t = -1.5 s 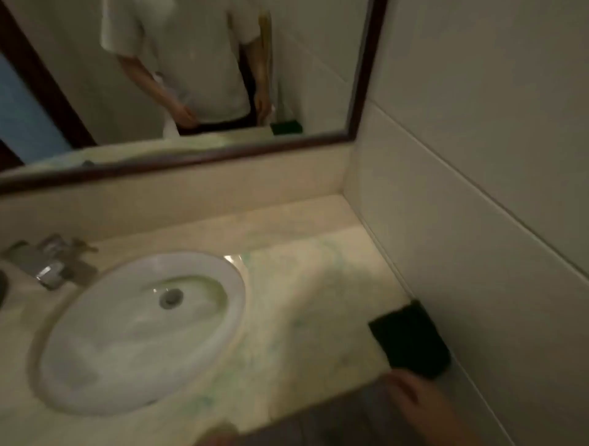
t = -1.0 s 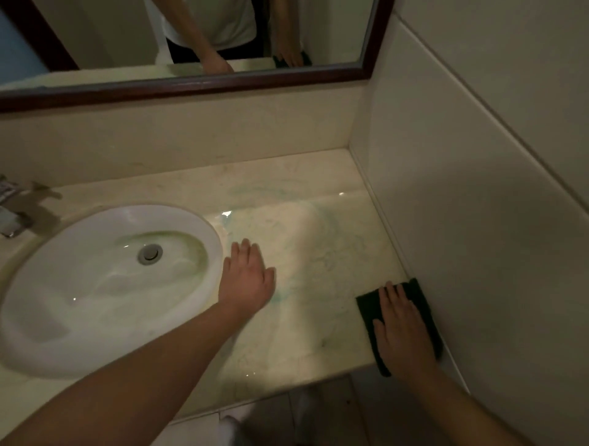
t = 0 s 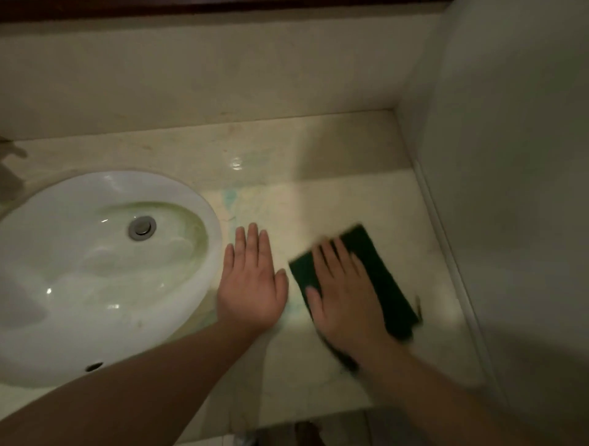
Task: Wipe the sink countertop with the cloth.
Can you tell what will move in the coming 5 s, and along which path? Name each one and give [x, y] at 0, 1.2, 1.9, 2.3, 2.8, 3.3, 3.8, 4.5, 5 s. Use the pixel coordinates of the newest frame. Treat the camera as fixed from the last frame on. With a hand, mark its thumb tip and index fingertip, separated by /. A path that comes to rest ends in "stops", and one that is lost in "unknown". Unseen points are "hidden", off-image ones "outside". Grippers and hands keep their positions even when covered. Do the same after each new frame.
dark green cloth: [354, 294] [339, 364] [407, 283] [338, 188] [254, 164] [261, 238] [338, 295] [302, 339] [329, 334]
left hand: [279, 269]/[259, 233] [276, 272]/[258, 233] [275, 268]/[255, 231] [278, 266]/[256, 229] [279, 268]/[258, 231] [194, 332]/[173, 302] [190, 354]/[173, 315] stops
right hand: [310, 285]/[320, 248] [303, 352]/[330, 313] [374, 257]/[403, 232] [304, 173]/[322, 149] [213, 167]/[216, 137] [217, 257]/[206, 227] [296, 280]/[312, 246] [258, 319]/[286, 282] [288, 310]/[317, 277]

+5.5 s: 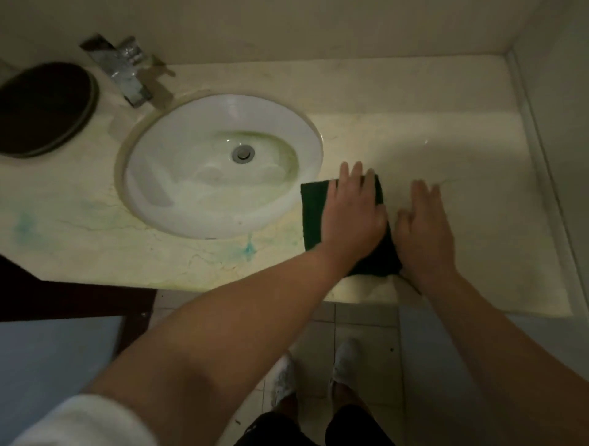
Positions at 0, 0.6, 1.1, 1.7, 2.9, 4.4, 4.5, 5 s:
dark green cloth: [348, 225] [307, 264] [230, 264] [157, 256] [99, 251] [54, 213] [89, 221] outside
left hand: [374, 207]/[363, 175] [342, 266]/[333, 228] [260, 255]/[257, 220] [190, 251]/[190, 220] [121, 256]/[114, 224] [77, 209]/[68, 184] [111, 220]/[103, 191] [5, 215]/outside
right hand: [410, 211]/[421, 180] [358, 233]/[371, 210] [288, 240]/[308, 212] [260, 241]/[291, 219] [145, 258]/[171, 233] [117, 236]/[133, 207] [133, 234]/[157, 210] [135, 234]/[154, 214]

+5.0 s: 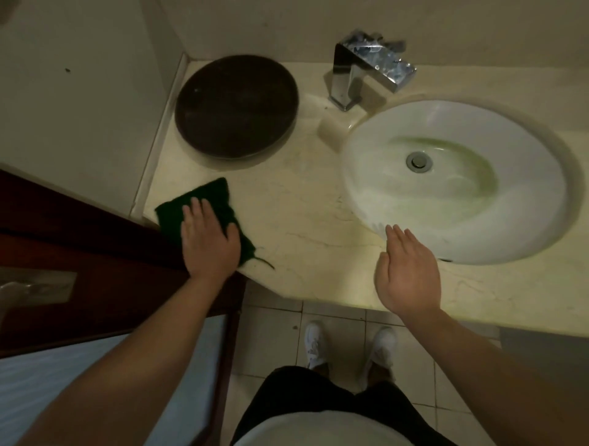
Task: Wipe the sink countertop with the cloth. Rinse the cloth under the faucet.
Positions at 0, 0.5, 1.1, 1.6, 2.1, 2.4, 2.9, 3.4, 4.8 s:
dark green cloth: [204, 223] [272, 200] [337, 232] [197, 205] [296, 196] [312, 186] [306, 200] [314, 228] [579, 95]
left hand: [228, 224]/[199, 202] [302, 196]/[274, 174] [370, 246]/[367, 217] [221, 208]/[194, 187] [327, 195]/[302, 169] [338, 194]/[331, 163] [333, 206]/[323, 175] [286, 255]/[291, 233] [469, 100]/[490, 94]
right hand: [387, 254]/[391, 231] [388, 255]/[387, 243] [386, 255]/[388, 235] [351, 245]/[364, 218] [350, 245]/[364, 218] [352, 244]/[364, 218] [355, 244]/[365, 216] [329, 255]/[337, 224] [588, 10]/[574, 39]

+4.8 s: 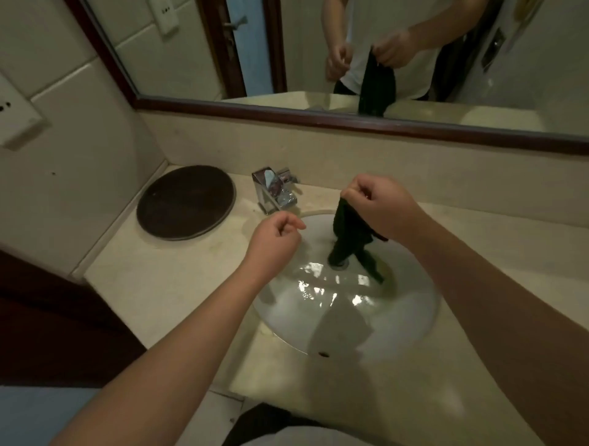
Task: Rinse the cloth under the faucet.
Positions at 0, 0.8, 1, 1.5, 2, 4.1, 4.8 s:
dark green cloth: [353, 237] [325, 197] [318, 220] [314, 187] [308, 245] [308, 237] [298, 239]
left hand: [293, 229]/[305, 227] [311, 217]/[298, 216] [290, 217]/[288, 217] [346, 239]/[325, 203] [285, 226]/[296, 223] [289, 209]/[293, 209] [302, 205]/[298, 207]
right hand: [343, 190]/[348, 203] [355, 157]/[350, 170] [357, 161]/[349, 170] [306, 142]/[299, 151] [345, 229]/[341, 231] [308, 227]/[306, 234] [308, 220]/[300, 229]

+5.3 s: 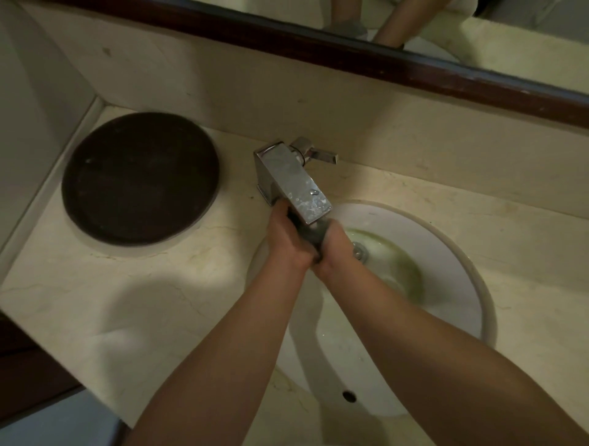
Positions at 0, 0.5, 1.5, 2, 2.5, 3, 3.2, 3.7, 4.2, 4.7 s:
dark green cloth: [313, 232] [333, 236] [321, 231] [324, 240] [312, 235] [333, 235] [335, 249] [313, 238] [333, 241] [336, 273]
left hand: [294, 197]/[306, 198] [304, 198]/[310, 208] [295, 197]/[306, 199] [299, 205]/[307, 206] [296, 200]/[306, 196] [309, 205]/[313, 217] [347, 211]/[345, 217] [295, 202]/[307, 197] [307, 202]/[324, 208] [329, 228]/[332, 237]
right hand: [311, 222]/[306, 217] [339, 217]/[325, 220] [326, 205]/[309, 209] [332, 216]/[326, 222] [319, 207]/[302, 209] [336, 224]/[331, 222] [338, 238]/[323, 233] [321, 222]/[304, 222] [338, 146]/[322, 149] [366, 219]/[359, 221]

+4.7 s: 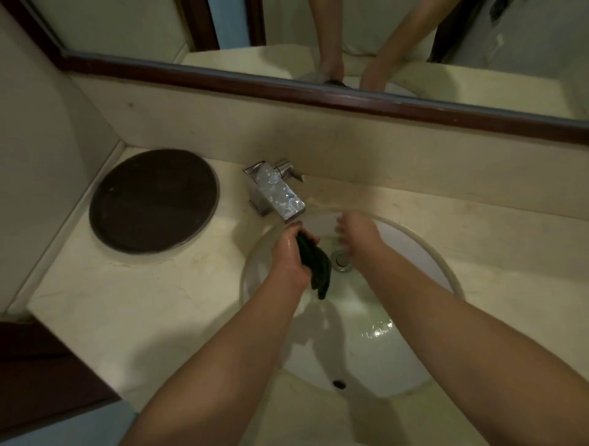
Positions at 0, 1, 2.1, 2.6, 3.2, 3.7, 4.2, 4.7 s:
dark green cloth: [315, 263] [370, 312] [348, 278] [400, 288] [405, 305] [377, 285] [374, 289] [373, 293]
left hand: [306, 226]/[309, 232] [378, 281]/[384, 285] [362, 254]/[356, 262] [377, 301]/[413, 252] [384, 274]/[382, 273] [369, 276]/[368, 275] [367, 305]/[365, 302] [379, 324]/[383, 281]
right hand: [339, 219]/[334, 222] [370, 335]/[347, 328] [358, 293]/[359, 294] [386, 309]/[384, 307] [389, 314]/[407, 309] [386, 292]/[387, 303] [385, 287]/[382, 280] [387, 313]/[388, 301]

